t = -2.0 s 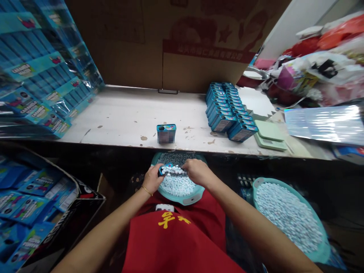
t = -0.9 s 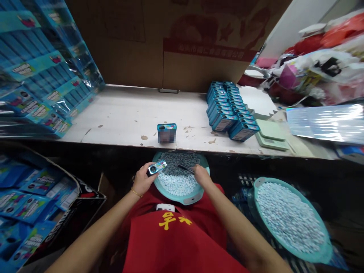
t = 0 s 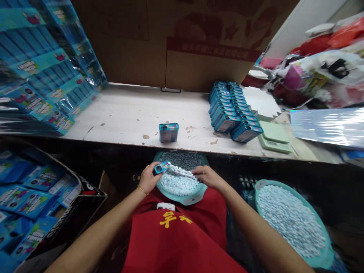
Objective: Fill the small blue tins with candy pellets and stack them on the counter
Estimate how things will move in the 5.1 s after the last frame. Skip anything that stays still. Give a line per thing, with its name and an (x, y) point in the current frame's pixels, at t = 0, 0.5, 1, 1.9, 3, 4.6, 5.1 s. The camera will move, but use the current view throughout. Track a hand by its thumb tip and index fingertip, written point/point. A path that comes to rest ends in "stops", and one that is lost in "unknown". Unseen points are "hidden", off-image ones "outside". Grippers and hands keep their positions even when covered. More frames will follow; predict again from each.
narrow metal scoop: (183, 173) (175, 170) (179, 170) (182, 170) (180, 172) (184, 182) (179, 175)
small blue tin: (161, 168) (167, 171) (168, 169) (167, 168) (158, 166) hidden (178, 127)
small blue tin: (168, 133) (168, 133) (168, 133) (168, 133) (168, 133) hidden (180, 116)
left hand: (161, 173)/(161, 164) (164, 176)/(166, 166) (167, 175)/(169, 166) (170, 174)/(168, 165) (157, 171)/(157, 162) unknown
right hand: (194, 177)/(187, 175) (186, 169)/(182, 170) (189, 168)/(185, 169) (197, 172)/(188, 170) (192, 175)/(186, 174) (195, 185)/(190, 184) (185, 181)/(185, 177)

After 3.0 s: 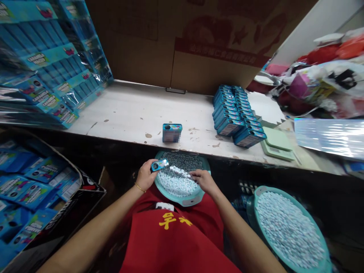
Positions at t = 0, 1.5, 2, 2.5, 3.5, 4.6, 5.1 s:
narrow metal scoop: (181, 172) (185, 183) (179, 175) (177, 179) (194, 168) (177, 179) (188, 169)
small blue tin: (159, 165) hidden (181, 127) stops
small blue tin: hidden hidden hidden (22, 230) (138, 212) (158, 192) (165, 169)
small blue tin: (172, 133) hidden (184, 116) stops
right hand: (193, 177)/(187, 175) (196, 186)/(190, 185) (185, 181)/(185, 178) (183, 185)/(182, 182) (198, 168)/(195, 170) (181, 183)/(174, 180) (199, 176)/(190, 172)

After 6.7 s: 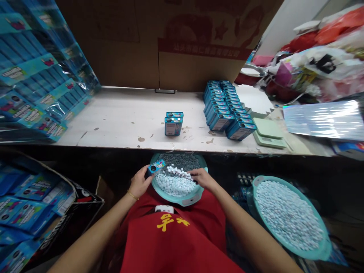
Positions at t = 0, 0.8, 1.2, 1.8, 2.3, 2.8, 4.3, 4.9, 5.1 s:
narrow metal scoop: (180, 173) (175, 167) (188, 171) (176, 178) (173, 173) (189, 166) (177, 169) (170, 170) (178, 170)
small blue tin: (156, 168) (162, 169) (159, 168) (154, 167) (163, 171) (164, 171) (151, 167) (163, 170) (161, 171)
left hand: (153, 175)/(153, 166) (158, 176)/(160, 166) (153, 176)/(155, 166) (151, 174)/(152, 166) (157, 178)/(160, 168) (161, 177)/(160, 168) (149, 173)/(148, 165) (156, 178)/(160, 168) (155, 178)/(157, 168)
right hand: (191, 178)/(184, 175) (188, 166)/(183, 167) (196, 173)/(190, 171) (187, 183)/(181, 180) (186, 172)/(181, 175) (203, 169)/(194, 167) (187, 174)/(182, 172) (180, 171)/(177, 174) (195, 172)/(187, 171)

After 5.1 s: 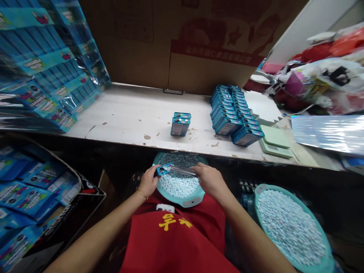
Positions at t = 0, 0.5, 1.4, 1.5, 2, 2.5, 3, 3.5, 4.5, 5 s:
narrow metal scoop: (183, 171) (177, 180) (190, 167) (193, 168) (202, 154) (196, 169) (190, 177) (185, 183) (179, 185) (181, 176)
small blue tin: (164, 170) (157, 168) (162, 170) (168, 170) (175, 144) (178, 134) stops
small blue tin: hidden hidden hidden hidden hidden hidden hidden (43, 185) (137, 206) (155, 171)
left hand: (158, 176)/(161, 166) (153, 175)/(154, 165) (161, 176)/(160, 167) (165, 175)/(165, 167) (171, 149)/(173, 142) (137, 147)/(133, 138) unknown
right hand: (200, 174)/(191, 172) (186, 182)/(181, 181) (206, 172)/(197, 167) (209, 173)/(200, 169) (219, 164)/(210, 156) (204, 180)/(201, 174) unknown

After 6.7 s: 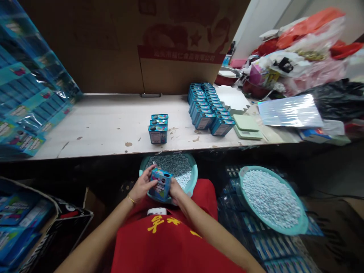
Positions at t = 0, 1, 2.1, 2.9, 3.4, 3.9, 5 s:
narrow metal scoop: hidden (169, 179) (160, 171) (168, 181) (169, 175) (158, 171) (166, 176)
small blue tin: (160, 184) (138, 185) (152, 176) (143, 173) (146, 172) (153, 176) (147, 173)
left hand: (157, 181)/(157, 168) (140, 182)/(138, 177) (154, 180)/(155, 170) (144, 179)/(141, 169) (146, 178)/(144, 168) (152, 181)/(154, 170) (147, 178)/(145, 169)

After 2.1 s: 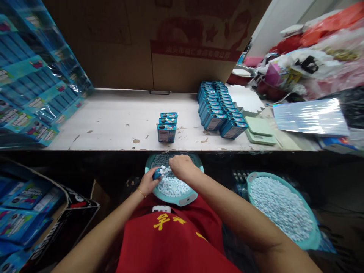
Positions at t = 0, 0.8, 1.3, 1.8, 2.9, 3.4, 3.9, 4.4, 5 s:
narrow metal scoop: (167, 170) (173, 180) (175, 174) (165, 170) (173, 175) (163, 172) (177, 174) (172, 178) (164, 173)
small blue tin: (158, 174) (150, 170) (152, 169) (159, 174) (153, 170) (157, 175) (152, 176) (147, 172) (155, 174)
left hand: (160, 178)/(161, 168) (150, 176)/(148, 166) (153, 176)/(151, 166) (158, 179)/(160, 168) (153, 176)/(151, 167) (157, 180)/(159, 169) (149, 181)/(149, 172) (147, 178)/(145, 169) (152, 180)/(154, 169)
right hand: (174, 166)/(173, 166) (177, 181)/(174, 182) (185, 180)/(178, 176) (170, 170)/(168, 169) (185, 180)/(177, 176) (168, 170)/(167, 171) (188, 175)/(183, 176) (182, 181)/(177, 180) (176, 171)/(173, 175)

